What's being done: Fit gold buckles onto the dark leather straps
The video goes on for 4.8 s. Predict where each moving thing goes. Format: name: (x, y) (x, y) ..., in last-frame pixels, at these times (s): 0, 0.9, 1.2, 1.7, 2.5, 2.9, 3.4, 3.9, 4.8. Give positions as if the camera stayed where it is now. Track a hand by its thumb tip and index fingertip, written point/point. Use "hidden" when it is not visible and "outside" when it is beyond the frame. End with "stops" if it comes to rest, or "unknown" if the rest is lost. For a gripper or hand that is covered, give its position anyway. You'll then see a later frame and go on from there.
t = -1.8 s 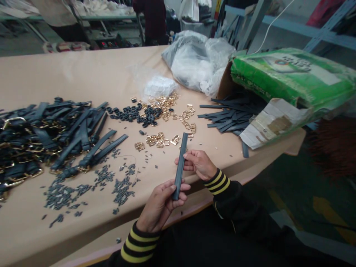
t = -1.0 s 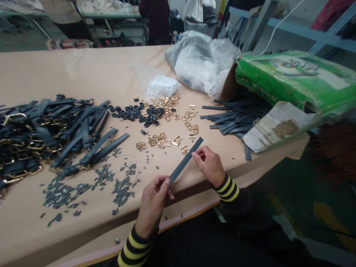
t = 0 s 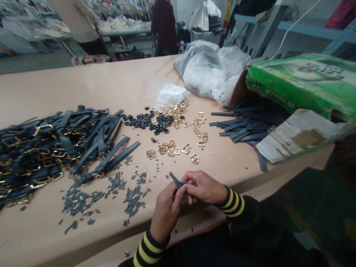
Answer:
dark leather strap: (179, 182) (186, 167) (180, 164) (179, 175) (175, 179) (180, 166) (181, 163) (183, 169) (183, 187)
gold buckle: (152, 154) (152, 154) hidden hidden hidden (151, 153) (153, 154) (171, 172) (169, 181)
small dark keeper loop: (154, 140) (153, 139) (159, 153) (171, 172) (174, 179) hidden hidden hidden hidden
left hand: (184, 187)/(185, 195) (155, 141)/(154, 142) (161, 154)/(158, 156) (172, 175)/(169, 174) (173, 176)/(174, 183) (151, 158)/(154, 154) (155, 152)/(153, 158) (174, 176)/(175, 180) (172, 177)/(174, 175)
right hand: (181, 189)/(182, 189) (184, 163)/(181, 169) (178, 167)/(178, 171) (182, 177)/(185, 184) (179, 181)/(181, 184) (182, 170)/(183, 170) (180, 168)/(181, 167) (175, 176)/(176, 178) (189, 189)/(184, 186)

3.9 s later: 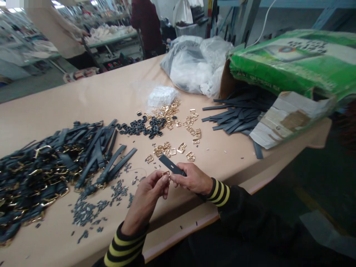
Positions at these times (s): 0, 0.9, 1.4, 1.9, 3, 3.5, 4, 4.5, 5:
dark leather strap: (177, 170) (177, 187) (171, 181) (169, 182) (173, 184) (184, 193) (180, 187) (169, 176) (174, 169)
gold buckle: (166, 174) (164, 183) (176, 186) (175, 186) (177, 179) (176, 189) (167, 183) (160, 178) (157, 178)
left hand: (169, 177)/(171, 181) (165, 179)/(168, 177) (178, 183)/(176, 181) unknown
right hand: (170, 177)/(172, 179) (184, 188)/(179, 185) (180, 186)/(177, 185) (178, 186)/(177, 187) (177, 184)/(183, 185) (179, 194)/(183, 193) (178, 194)/(183, 194) (173, 174)/(177, 176) (154, 132)/(156, 133)

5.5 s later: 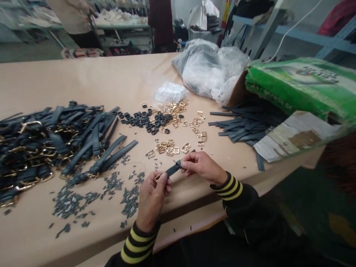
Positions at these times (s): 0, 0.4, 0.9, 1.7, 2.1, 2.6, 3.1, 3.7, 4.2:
dark leather strap: (174, 170) (184, 171) (186, 172) (190, 176) (187, 189) (183, 189) (178, 188) (184, 187) (187, 190)
gold buckle: (157, 179) (165, 184) (166, 185) (169, 188) (167, 190) (165, 186) (162, 185) (165, 187) (169, 190)
small dark keeper loop: (179, 164) (182, 175) (181, 182) (185, 181) (182, 188) (182, 188) (178, 188) (181, 186) (185, 190)
left hand: (168, 175)/(168, 179) (175, 180)/(175, 185) (177, 182)/(181, 185) (180, 183)/(178, 187) (180, 183)/(178, 190) (175, 178)/(175, 189) (171, 177)/(172, 192) (178, 184)/(177, 182) (179, 185)/(177, 188)
right hand: (180, 165)/(182, 167) (185, 178)/(185, 179) (183, 185)/(180, 182) (197, 175)/(193, 165) (192, 194)/(197, 193) (185, 193)/(187, 195) (180, 191)/(184, 198) (183, 191)/(192, 194) (190, 195)/(194, 200)

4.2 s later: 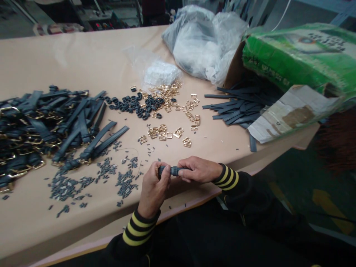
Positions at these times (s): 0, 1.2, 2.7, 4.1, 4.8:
dark leather strap: (177, 171) (178, 172) hidden (98, 140) (98, 140)
dark leather strap: hidden hidden hidden (183, 172) (189, 193)
right hand: (180, 175)/(183, 180) (180, 178)/(185, 181) (225, 110)/(221, 110) (195, 172)/(188, 174) (173, 176)/(181, 179)

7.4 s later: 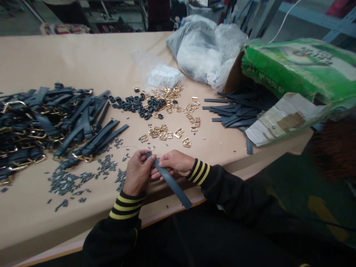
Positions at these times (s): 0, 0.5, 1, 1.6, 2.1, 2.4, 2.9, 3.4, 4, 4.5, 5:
dark leather strap: (172, 183) (165, 158) (183, 184) (184, 179) (187, 177) (171, 157) (170, 153) (168, 146) (171, 156) (168, 160) (166, 158)
small dark keeper loop: hidden hidden hidden hidden hidden hidden (147, 114) (155, 142) (162, 154) stops
left hand: (157, 156)/(151, 153) (153, 157)/(154, 157) (159, 161)/(157, 159) (164, 163)/(163, 162) (164, 162)/(163, 162) (140, 143)/(141, 142) (148, 117)/(148, 120) (154, 145)/(152, 145) (162, 158)/(159, 155) (164, 160)/(162, 153) (162, 157)/(157, 157)
right hand: (158, 167)/(156, 169) (164, 161)/(161, 161) (164, 167)/(163, 168) (164, 164)/(164, 163) (166, 164)/(166, 161) (173, 160)/(174, 157) (171, 153)/(173, 156) (169, 148)/(168, 150) (173, 158)/(176, 166) (169, 162)/(172, 170) (168, 157)/(170, 169)

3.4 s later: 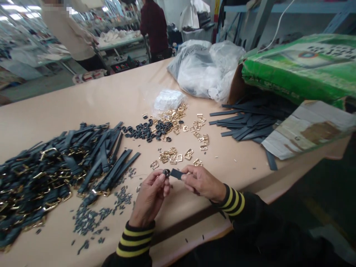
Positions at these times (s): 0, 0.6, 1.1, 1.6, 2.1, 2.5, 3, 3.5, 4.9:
dark leather strap: (180, 176) (184, 186) (182, 192) (179, 190) (177, 188) (177, 190) (185, 175) (188, 170) (188, 197)
gold buckle: (155, 165) (155, 165) (155, 165) (155, 165) (155, 165) (155, 165) (156, 165) (167, 172) (169, 191)
small dark keeper loop: (166, 172) (175, 185) (178, 189) (177, 188) hidden hidden hidden hidden hidden
left hand: (166, 177)/(165, 175) (175, 191)/(172, 186) (178, 193)/(175, 184) (175, 189)/(170, 189) (179, 192)/(176, 197) (185, 193)/(186, 189) (162, 169)/(160, 166) (165, 172)/(168, 173) (169, 191)/(169, 186)
right hand: (182, 178)/(181, 180) (187, 189)/(192, 198) (183, 194)/(187, 204) (181, 189)/(186, 203) (180, 189)/(185, 202) (179, 188)/(180, 188) (186, 180)/(188, 180) (179, 177)/(179, 175) (197, 199)/(187, 195)

